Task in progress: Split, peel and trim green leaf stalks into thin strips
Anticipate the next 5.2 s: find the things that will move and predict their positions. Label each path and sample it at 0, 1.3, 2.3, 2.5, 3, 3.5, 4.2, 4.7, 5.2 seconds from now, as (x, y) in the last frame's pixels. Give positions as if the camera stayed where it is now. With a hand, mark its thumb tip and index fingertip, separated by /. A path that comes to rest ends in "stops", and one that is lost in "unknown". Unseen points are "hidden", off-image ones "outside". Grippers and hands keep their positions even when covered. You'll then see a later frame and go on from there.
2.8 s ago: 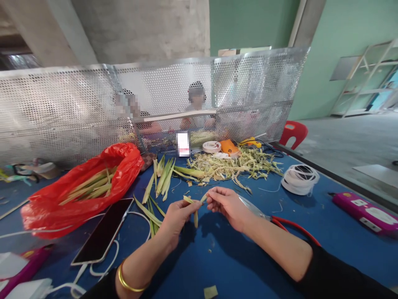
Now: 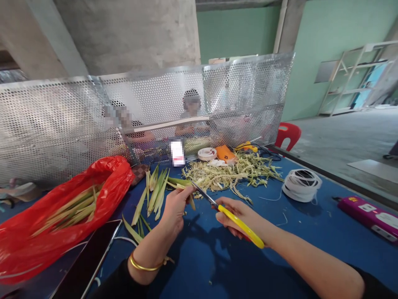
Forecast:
small folded green leaf piece: (189, 192) (190, 194) (188, 191) (183, 190) (169, 202) (174, 207) (173, 211) (198, 220) (198, 223)
scissors with red and yellow handles: (224, 213) (224, 210) (231, 197) (230, 210) (240, 224) stops
left hand: (195, 186)/(191, 195) (196, 189)/(196, 192) (191, 183)/(191, 185) (184, 188)/(184, 188) (168, 200)/(168, 199) (174, 205)/(175, 203) (172, 205)/(175, 204) (199, 218)/(201, 217) (199, 220)/(200, 224)
right hand: (212, 216)/(214, 211) (211, 215)/(214, 216) (227, 201)/(226, 194) (233, 211)/(227, 198) outside (218, 178)/(217, 176) (210, 194)/(213, 197) (199, 213)/(200, 215) (199, 217)/(200, 219)

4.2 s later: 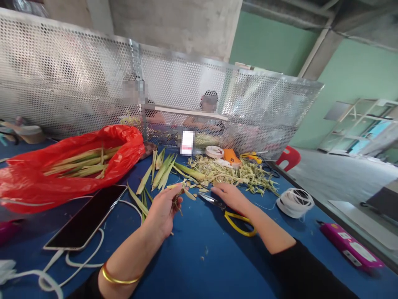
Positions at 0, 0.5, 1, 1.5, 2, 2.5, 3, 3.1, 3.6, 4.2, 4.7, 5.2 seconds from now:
small folded green leaf piece: (182, 189) (207, 202) (205, 205) (206, 205) (206, 202) (207, 206) (211, 199) (208, 197) (209, 200) (204, 198) (200, 200) (193, 198)
left hand: (184, 184)/(184, 185) (209, 201)/(208, 201) (207, 202)/(206, 206) (208, 202)/(207, 209) (207, 200)/(205, 205) (211, 203)/(210, 206) (210, 201)/(213, 213) (209, 200)/(210, 209) (215, 206)/(212, 203) (209, 202)/(207, 202) (207, 201)/(207, 208) (196, 194)/(196, 205)
right hand: (215, 186)/(216, 189) (209, 197)/(207, 199) (208, 200)/(207, 203) (207, 205)/(206, 202) (210, 199)/(208, 196) (210, 199)/(210, 203) (219, 196)/(215, 191) (218, 194)/(215, 187) (210, 202)/(216, 210) (211, 204)/(210, 203) (212, 202)/(211, 208) (242, 219)/(230, 207)

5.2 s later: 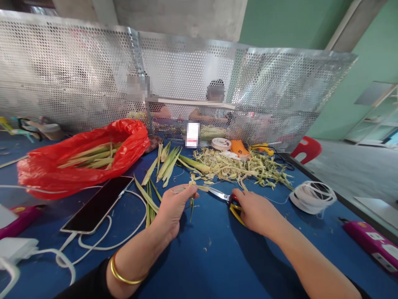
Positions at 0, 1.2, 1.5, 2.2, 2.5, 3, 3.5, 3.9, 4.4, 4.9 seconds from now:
scissors with red and yellow handles: (233, 202) (225, 208) (221, 209) (221, 209) (221, 208) (220, 207) (221, 208) (220, 208) (220, 208) (234, 198)
left hand: (197, 186)/(197, 197) (187, 180)/(188, 180) (191, 184)/(192, 184) (191, 183)/(191, 182) (191, 182)/(191, 183) (190, 183)/(190, 182) (191, 184)/(192, 182) (191, 183)/(192, 182) (190, 182)/(192, 180) (198, 185)/(199, 184)
right hand: (248, 212)/(236, 200) (219, 219)/(218, 195) (218, 218)/(214, 195) (220, 213)/(212, 196) (218, 218)/(213, 196) (216, 219)/(214, 195) (219, 214)/(211, 193) (217, 216)/(210, 194) (214, 215)/(211, 197) (226, 206)/(224, 182)

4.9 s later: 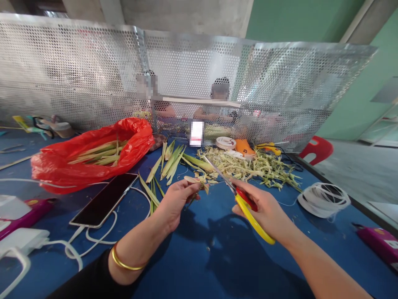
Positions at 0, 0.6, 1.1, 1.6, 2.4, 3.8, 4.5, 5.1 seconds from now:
small folded green leaf piece: (197, 182) (201, 189) (202, 191) (202, 190) (205, 185) (208, 196) (200, 191) (201, 189)
scissors with red and yellow handles: (239, 197) (239, 207) (237, 209) stops
left hand: (202, 183)/(203, 182) (204, 188)/(207, 191) (206, 191)/(209, 192) (206, 191)/(209, 191) (206, 186)/(206, 182) (202, 183)/(206, 191) (207, 189)/(205, 195) (205, 186)/(205, 192)
right hand: (230, 205)/(228, 181) (235, 217)/(227, 195) (232, 219)/(227, 208) (233, 217)/(225, 202) (234, 205)/(231, 200) (212, 189)/(213, 195) (201, 203)/(202, 209) (199, 201)/(203, 209)

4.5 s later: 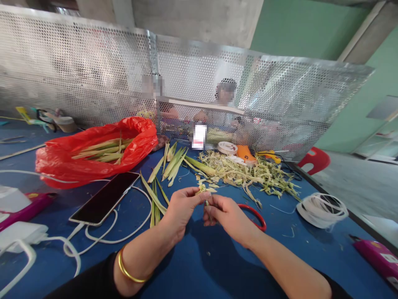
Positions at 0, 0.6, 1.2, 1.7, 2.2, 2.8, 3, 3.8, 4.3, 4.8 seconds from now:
small folded green leaf piece: (204, 194) (205, 192) (204, 193) (200, 188) (203, 188) (204, 189) (201, 186) (201, 191) stops
left hand: (211, 192)/(209, 198) (210, 189)/(209, 195) (211, 190)/(207, 195) (208, 187)/(203, 191) (210, 189)/(207, 195) (211, 192)/(208, 198) (210, 191)/(207, 197) (207, 190)/(204, 195) (210, 191)/(205, 199) (209, 190)/(208, 196)
right hand: (204, 206)/(205, 212) (203, 204)/(206, 212) (204, 200)/(204, 209) (209, 199)/(208, 206) (211, 199)/(210, 207) (204, 205)/(207, 213) (206, 204)/(206, 212) (206, 210)/(210, 221) (201, 202)/(202, 213) (202, 204)/(204, 216)

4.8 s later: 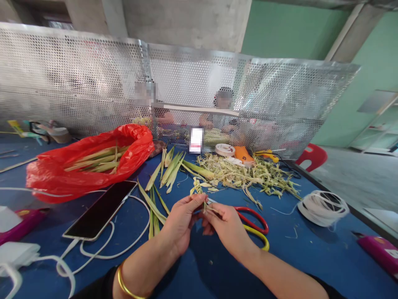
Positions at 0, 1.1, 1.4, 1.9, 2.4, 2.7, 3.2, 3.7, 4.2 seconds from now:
small folded green leaf piece: (201, 195) (203, 198) (210, 202) (216, 206) (206, 194) stops
left hand: (207, 195)/(207, 202) (209, 196)/(208, 201) (218, 209)/(218, 210) (221, 216)/(223, 218) (210, 198)/(209, 198) (208, 194)/(207, 197) (209, 195)/(206, 197) (204, 188)/(204, 193) (207, 193)/(208, 197)
right hand: (201, 210)/(204, 223) (209, 199)/(210, 202) (211, 199)/(216, 207) (215, 195)/(220, 205) (205, 204)/(204, 212) (203, 209)/(205, 217) (200, 212)/(201, 224) (200, 211)/(201, 223) (204, 206)/(203, 217)

